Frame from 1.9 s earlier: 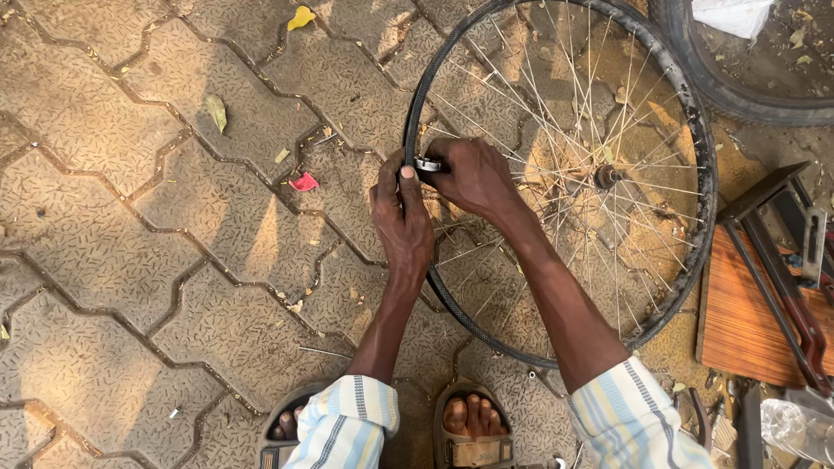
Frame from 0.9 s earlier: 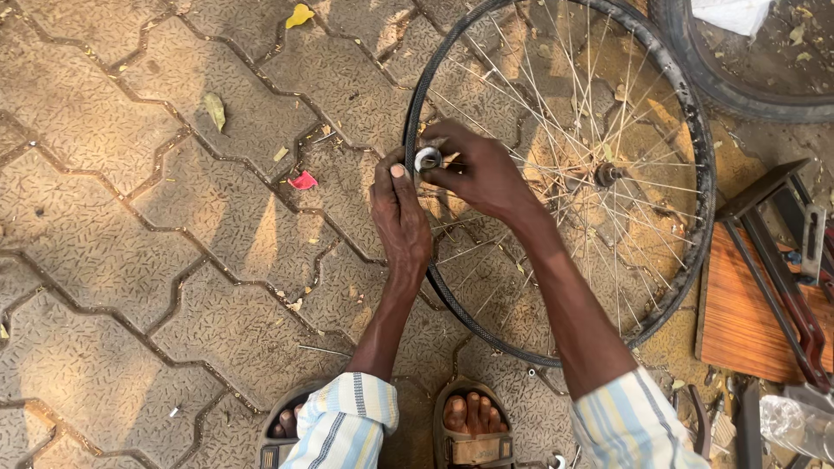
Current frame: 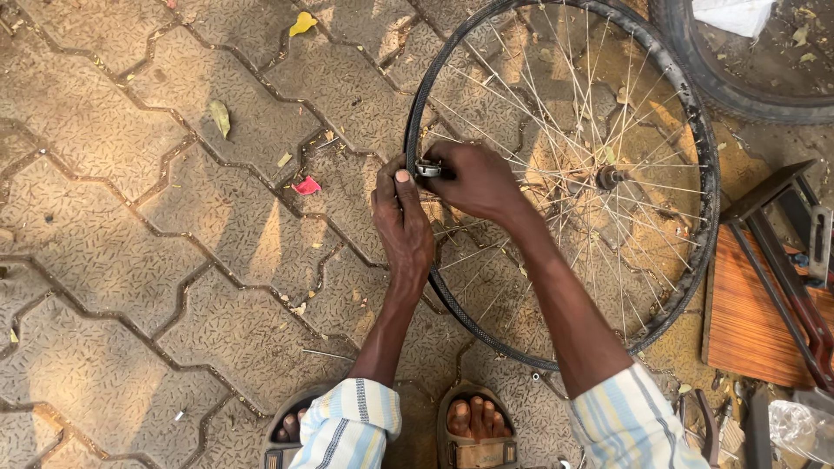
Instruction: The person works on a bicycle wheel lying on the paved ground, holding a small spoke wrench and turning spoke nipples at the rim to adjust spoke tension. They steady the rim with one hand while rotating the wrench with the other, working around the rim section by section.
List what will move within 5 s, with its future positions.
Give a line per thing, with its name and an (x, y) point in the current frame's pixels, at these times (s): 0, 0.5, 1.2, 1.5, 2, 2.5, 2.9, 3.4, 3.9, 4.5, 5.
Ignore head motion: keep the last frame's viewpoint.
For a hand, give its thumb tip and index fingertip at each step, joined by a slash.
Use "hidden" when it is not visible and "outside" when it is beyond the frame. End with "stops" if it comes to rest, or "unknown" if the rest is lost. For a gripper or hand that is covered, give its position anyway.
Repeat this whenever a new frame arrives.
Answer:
round silver spoke wrench: (429, 169) (431, 165) (428, 168) (430, 169) (453, 164) (432, 163) (431, 165) stops
left hand: (400, 170)/(405, 154) (401, 170)/(407, 156) (402, 174)/(410, 173) (403, 176)/(411, 173) (411, 163)/(403, 140) (402, 177)/(405, 155) (402, 175)/(406, 154) (404, 174)/(404, 154) (406, 175)/(409, 159) stops
right hand: (419, 182)/(428, 168) (414, 177)/(414, 156) (420, 185)/(422, 165) (422, 180)/(429, 168) (440, 186)/(452, 151) (433, 169)/(433, 158) (426, 170)/(436, 157) (429, 177)/(437, 168) (422, 173)/(431, 158) (427, 173)/(440, 159) (427, 178)/(439, 171)

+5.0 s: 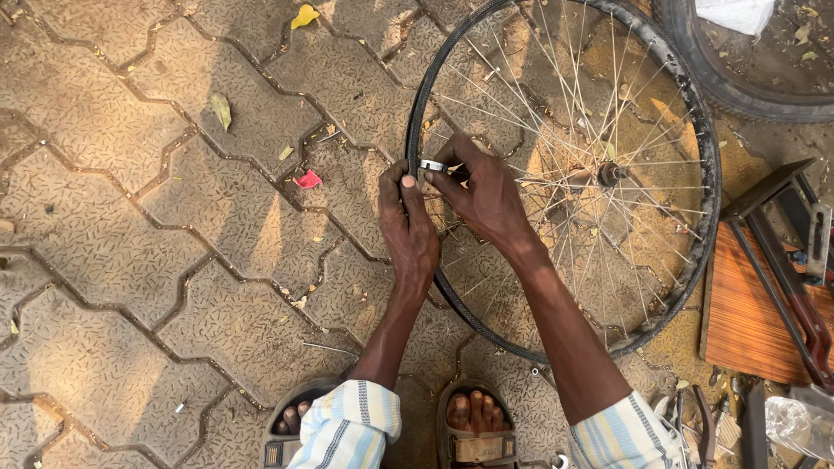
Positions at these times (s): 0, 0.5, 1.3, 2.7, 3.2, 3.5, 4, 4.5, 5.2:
round silver spoke wrench: (433, 165) (465, 178) (429, 162) (430, 165) (430, 167) (431, 163) (428, 167) (432, 162) (440, 168)
left hand: (408, 175)/(410, 161) (401, 165)/(402, 148) (402, 161)/(403, 150) (403, 170)/(409, 158) (400, 166)/(406, 153) (401, 165)/(408, 152) (401, 162)/(410, 160) (402, 164)/(413, 172) (406, 157)/(409, 147)
right hand: (428, 173)/(441, 167) (441, 187)/(452, 183) (417, 173)/(423, 157) (415, 179)/(420, 160) (420, 176)/(426, 165) (416, 172)/(425, 156) (420, 179)/(429, 167) (412, 176)/(420, 158) (432, 186)/(441, 165)

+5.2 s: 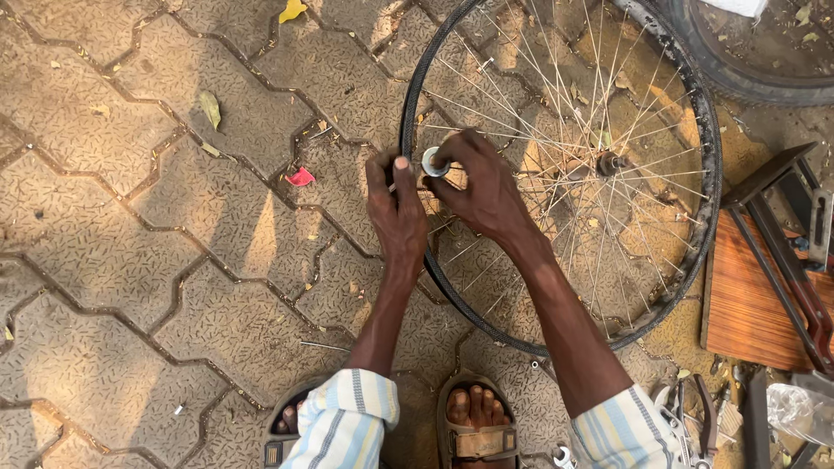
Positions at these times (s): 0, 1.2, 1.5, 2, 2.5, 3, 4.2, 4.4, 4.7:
round silver spoke wrench: (435, 162) (425, 153) (424, 157) (426, 155) (426, 154) (428, 158) (425, 153) stops
left hand: (400, 152)/(403, 142) (402, 156)/(405, 147) (399, 158)/(404, 151) (395, 156)/(406, 160) (396, 155)/(406, 157) (397, 157)/(408, 158) (400, 146)/(399, 130) stops
right hand: (427, 180)/(436, 159) (398, 159)/(410, 136) (415, 172)/(420, 148) (410, 163)/(415, 135) (420, 158)/(431, 135) (421, 155)/(433, 135) (404, 159)/(411, 140) (396, 159)/(399, 132) (403, 163)/(408, 140)

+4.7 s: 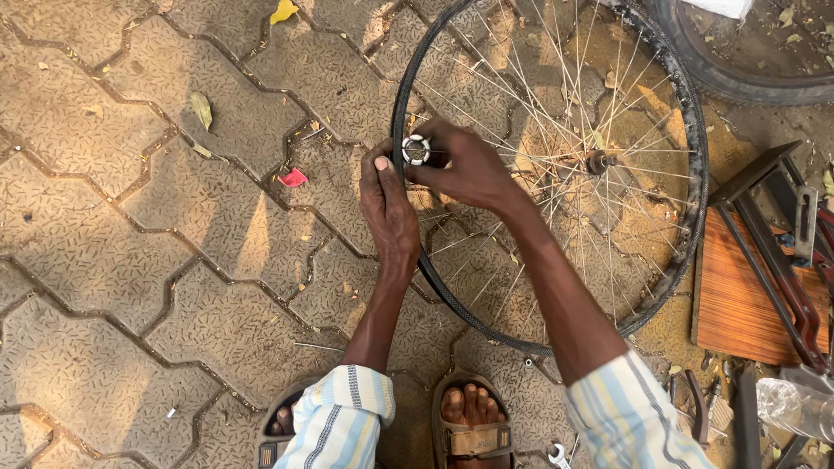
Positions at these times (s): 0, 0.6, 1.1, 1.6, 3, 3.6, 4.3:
round silver spoke wrench: (416, 149) (419, 154) (418, 150) (419, 153) (419, 154) (420, 159) (448, 136)
left hand: (379, 145)/(393, 126) (386, 143)/(396, 131) (388, 144)/(397, 130) (389, 148)/(397, 133) (389, 155)/(395, 144) (391, 155)/(401, 161) (389, 164)/(396, 166)
right hand: (396, 163)/(401, 140) (401, 160)/(404, 143) (397, 168)/(399, 139) (397, 161)/(398, 132) (393, 162)/(400, 139) (409, 170)/(413, 151) (432, 151)/(436, 116)

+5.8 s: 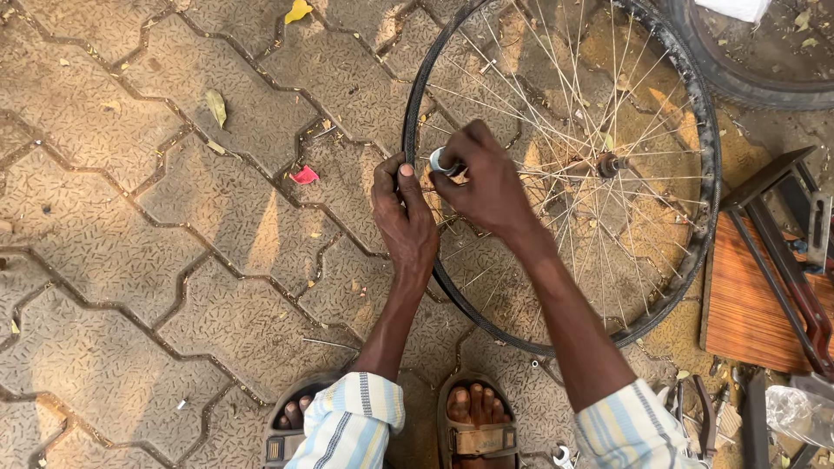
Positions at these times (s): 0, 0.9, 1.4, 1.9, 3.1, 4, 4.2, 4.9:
round silver spoke wrench: (443, 160) (428, 149) (431, 147) (430, 153) stops
left hand: (402, 163)/(406, 153) (414, 157)/(401, 131) (410, 159)/(405, 135) (408, 160)/(401, 136) (408, 166)/(403, 143) (409, 164)/(403, 143) (409, 167)/(404, 148) (409, 167)/(405, 150)
right hand: (434, 172)/(444, 161) (424, 159)/(414, 131) (427, 150)/(431, 132) (422, 165)/(427, 151) (419, 168)/(422, 147) (425, 163)/(431, 146) (419, 165)/(422, 151) (426, 163)/(432, 150)

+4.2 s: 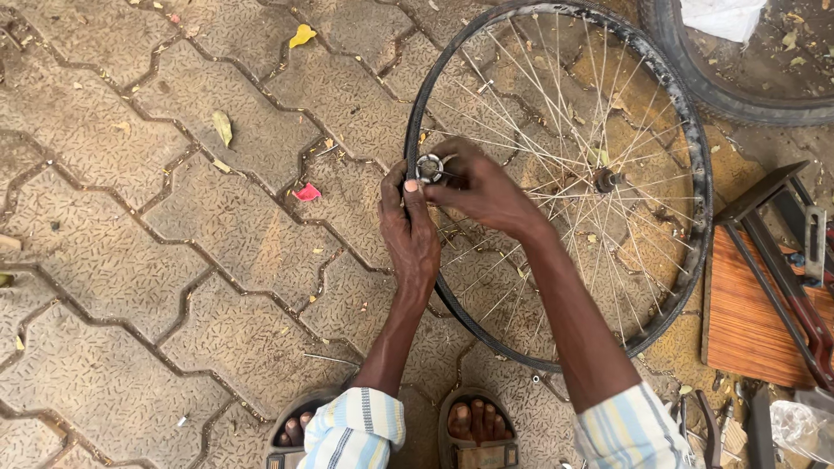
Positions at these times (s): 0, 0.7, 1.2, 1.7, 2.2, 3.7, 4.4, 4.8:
round silver spoke wrench: (429, 168) (429, 171) (430, 169) (430, 165) (431, 168) (448, 173) (428, 167) (428, 169)
right hand: (419, 182)/(422, 168) (426, 179)/(432, 167) (423, 183)/(426, 170) (420, 179)/(427, 165) (426, 181)/(434, 170) (446, 180)/(444, 155) (427, 183)/(433, 162) (410, 184)/(419, 159)

